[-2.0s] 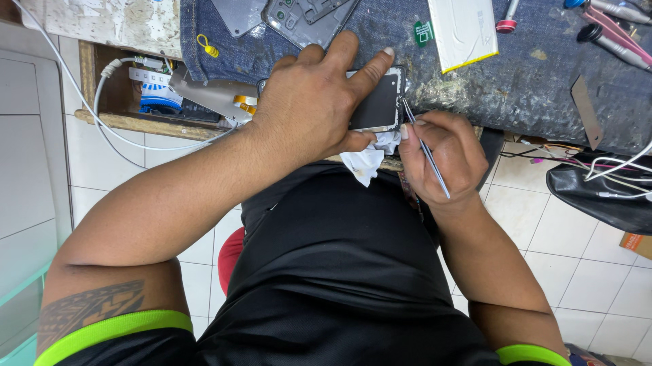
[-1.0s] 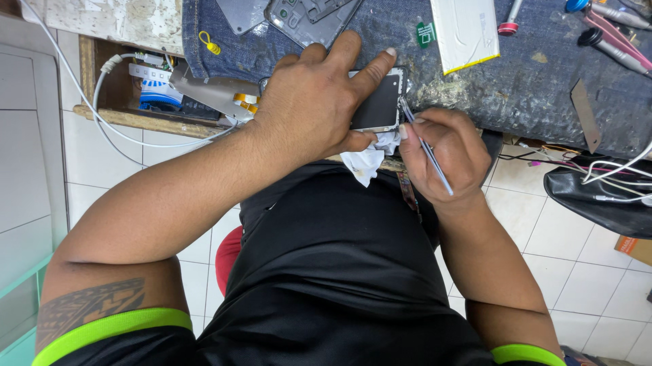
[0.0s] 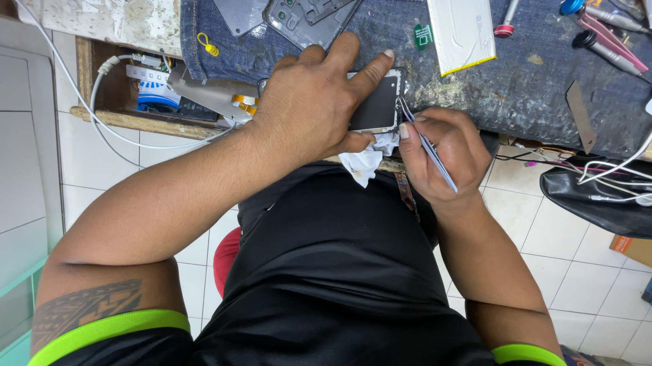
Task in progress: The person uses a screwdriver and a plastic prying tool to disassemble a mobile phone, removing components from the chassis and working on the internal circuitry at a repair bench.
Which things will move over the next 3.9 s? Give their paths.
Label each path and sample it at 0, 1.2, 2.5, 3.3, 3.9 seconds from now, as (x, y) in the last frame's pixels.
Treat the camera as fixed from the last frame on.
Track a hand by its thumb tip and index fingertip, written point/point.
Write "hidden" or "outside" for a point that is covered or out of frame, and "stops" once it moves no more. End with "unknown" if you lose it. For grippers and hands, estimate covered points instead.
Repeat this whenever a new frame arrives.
phone chassis with black pad: (362, 103) (399, 100) hidden (376, 105) (386, 103)
silver-blue tweezers: (429, 147) (505, 173) hidden (477, 146) (464, 139)
left hand: (367, 148)/(385, 55) (378, 116)/(393, 74) (412, 163)/(427, 151) (377, 94)/(383, 61) (381, 91)/(388, 40)
right hand: (403, 122)/(421, 124) (474, 148)/(494, 150) (457, 169)/(468, 164) (451, 121)/(463, 111) (445, 110)/(452, 108)

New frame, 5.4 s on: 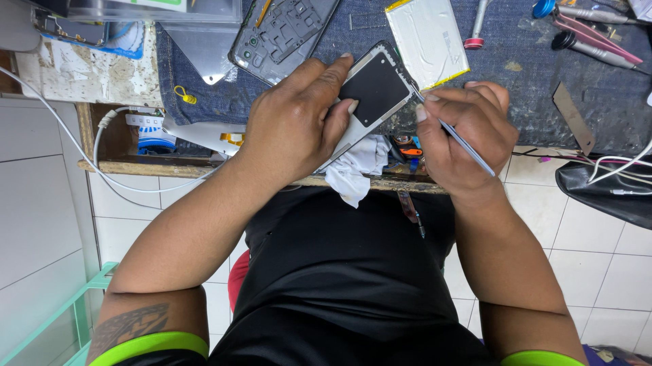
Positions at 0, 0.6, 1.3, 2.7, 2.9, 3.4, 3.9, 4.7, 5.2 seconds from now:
phone chassis with black pad: (357, 112) (356, 112) (354, 113) (354, 117) (355, 119) (355, 118) (354, 119) (376, 159) (362, 161)
silver-blue tweezers: (454, 135) (453, 135) (459, 134) (468, 129) (468, 131) (466, 135) (456, 135) (476, 174) (457, 190)
left hand: (351, 106)/(350, 59) (352, 107)/(351, 59) (350, 107)/(346, 60) (350, 112)/(348, 62) (350, 115)/(348, 64) (350, 114)/(347, 65) (350, 115)/(347, 65) (344, 173)/(338, 162) (338, 166)/(332, 163)
right hand: (421, 109)/(430, 110) (419, 108)/(433, 108) (427, 109)/(439, 108) (427, 106)/(436, 107) (425, 108)/(436, 111) (423, 114)/(433, 117) (422, 115)/(434, 115) (436, 162)/(432, 141) (410, 176)/(411, 161)

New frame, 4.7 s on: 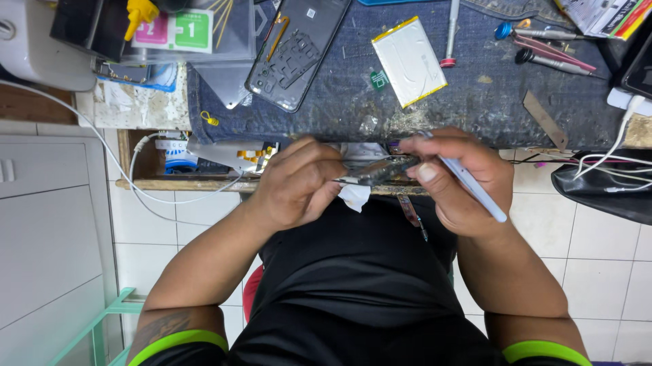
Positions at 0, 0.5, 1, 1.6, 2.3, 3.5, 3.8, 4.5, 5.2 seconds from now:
phone chassis with black pad: (372, 168) (361, 171) (328, 145) (350, 131) (346, 133) (347, 134) (348, 137) (349, 138) (342, 131)
silver-blue tweezers: (461, 176) (443, 193) (464, 131) (465, 82) stops
red-capped silver screwdriver: (451, 30) (451, 30) (451, 30) (451, 30) (450, 103) (440, 119) (468, 104) (413, 124) (426, 84)
left hand: (345, 182)/(338, 171) (340, 178)/(334, 174) (330, 142)/(333, 133) (352, 119)/(358, 107) (348, 132)/(351, 119) (349, 135)/(352, 125) (351, 138)/(352, 125) (353, 135)/(354, 122) (354, 120)/(355, 106)
right hand: (424, 167)/(419, 149) (402, 181)/(402, 167) (466, 114)/(459, 88) (495, 30)/(475, 21) (464, 122)/(453, 109) (442, 145)/(442, 122) (461, 125)/(460, 107) (437, 136)/(437, 119) (402, 108)/(403, 90)

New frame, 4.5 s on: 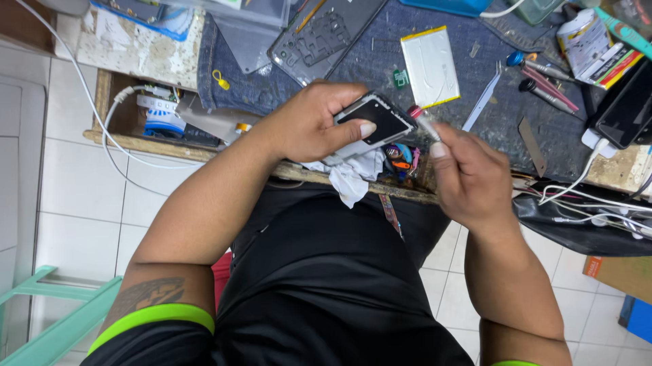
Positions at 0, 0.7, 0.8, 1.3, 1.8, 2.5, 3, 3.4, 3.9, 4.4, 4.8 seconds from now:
phone chassis with black pad: (365, 128) (355, 121) (356, 122) (349, 122) (347, 121) (348, 122) (347, 124) (348, 124) (374, 179) (357, 192) (354, 194)
red-capped silver screwdriver: (428, 126) (445, 91) (444, 96) (438, 105) (439, 92) (437, 89) (438, 105) (440, 107) (440, 168) (445, 219) (442, 223)
left hand: (370, 126)/(372, 114) (374, 111)/(375, 98) (373, 112)/(373, 100) (371, 111)/(373, 102) (368, 105)/(372, 96) (370, 103)/(370, 96) (367, 113)/(374, 100) (368, 119)/(376, 103) (366, 187)/(374, 167) (369, 224)/(382, 216) (371, 222)/(377, 223)
right hand: (448, 142)/(449, 126) (415, 110)/(421, 92) (416, 108)/(422, 94) (413, 112)/(418, 100) (410, 107)/(418, 96) (410, 103)/(417, 90) (409, 116)/(417, 103) (413, 120)/(419, 107) (411, 188)/(412, 171) (412, 233)/(414, 217) (409, 237)/(411, 221)

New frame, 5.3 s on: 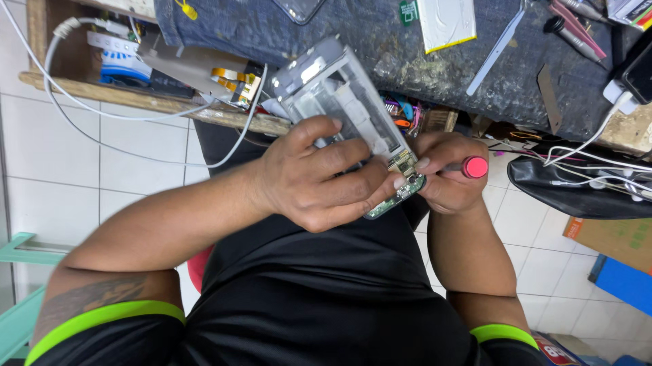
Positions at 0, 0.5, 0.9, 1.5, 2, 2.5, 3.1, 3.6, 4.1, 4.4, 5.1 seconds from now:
phone chassis with black pad: (351, 124) (349, 117) (344, 108) (352, 115) (291, 64) (313, 36) (323, 31) (349, 58) (363, 58) (362, 61) (333, 83)
red-capped silver screwdriver: (461, 167) (455, 169) (460, 162) (503, 86) outside outside stops
left hand: (378, 180)/(389, 176) (380, 172)/(390, 169) (368, 166)/(386, 164) (358, 129)/(355, 107) (280, 33)/(286, 0) (293, 20)/outside (298, 12)/outside (302, 16)/(334, 14) (334, 62)/(353, 35) (328, 49)/(353, 38) (342, 90)/(347, 60)
right hand: (419, 186)/(425, 170) (416, 186)/(422, 169) (415, 184)/(425, 158) (505, 107)/(497, 95) (618, 18)/(640, 0) (431, 327)/(412, 322) (455, 158)/(454, 137) (386, 118)/(382, 100) (396, 121)/(394, 104) (396, 123)/(394, 108) (362, 148)/(360, 131)

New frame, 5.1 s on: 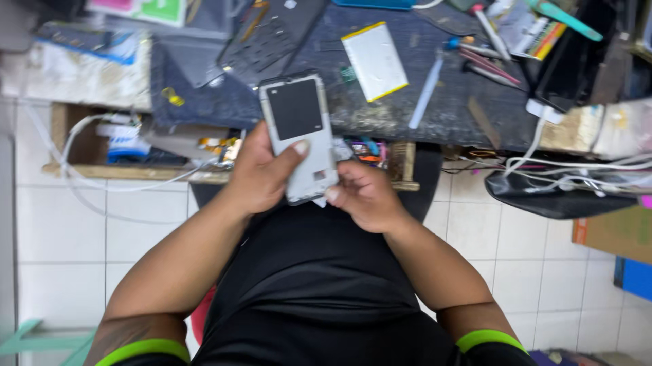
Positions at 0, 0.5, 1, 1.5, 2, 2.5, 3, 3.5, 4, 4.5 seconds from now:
phone chassis with black pad: (300, 137) (355, 129) (357, 118) (367, 117) (345, 115) (345, 117) (345, 118) (345, 118) (341, 109) (340, 108)
silver-blue tweezers: (427, 89) (444, 79) (464, 110) (439, 110) (416, 105) (403, 103) (400, 100) (403, 98) (406, 95) (420, 93)
white battery with yellow edges: (374, 62) (374, 62) (397, 52) (401, 47) stops
left hand: (305, 143)/(307, 119) (354, 132)/(394, 86) (360, 118)/(388, 88) (368, 164)/(384, 74) (363, 141)/(378, 97) (355, 144)/(375, 96) (355, 149)/(377, 99) (355, 148)/(370, 105) (358, 135)/(372, 100) (358, 144)/(375, 113)
right hand: (334, 187)/(331, 172) (443, 91)/(460, 93) (459, 124)/(469, 122) (440, 132)/(440, 110) (428, 144)/(419, 115) (416, 139)/(408, 114) (412, 138)/(406, 112) (409, 129)/(399, 104) (421, 132)/(406, 106) (428, 121)/(409, 100)

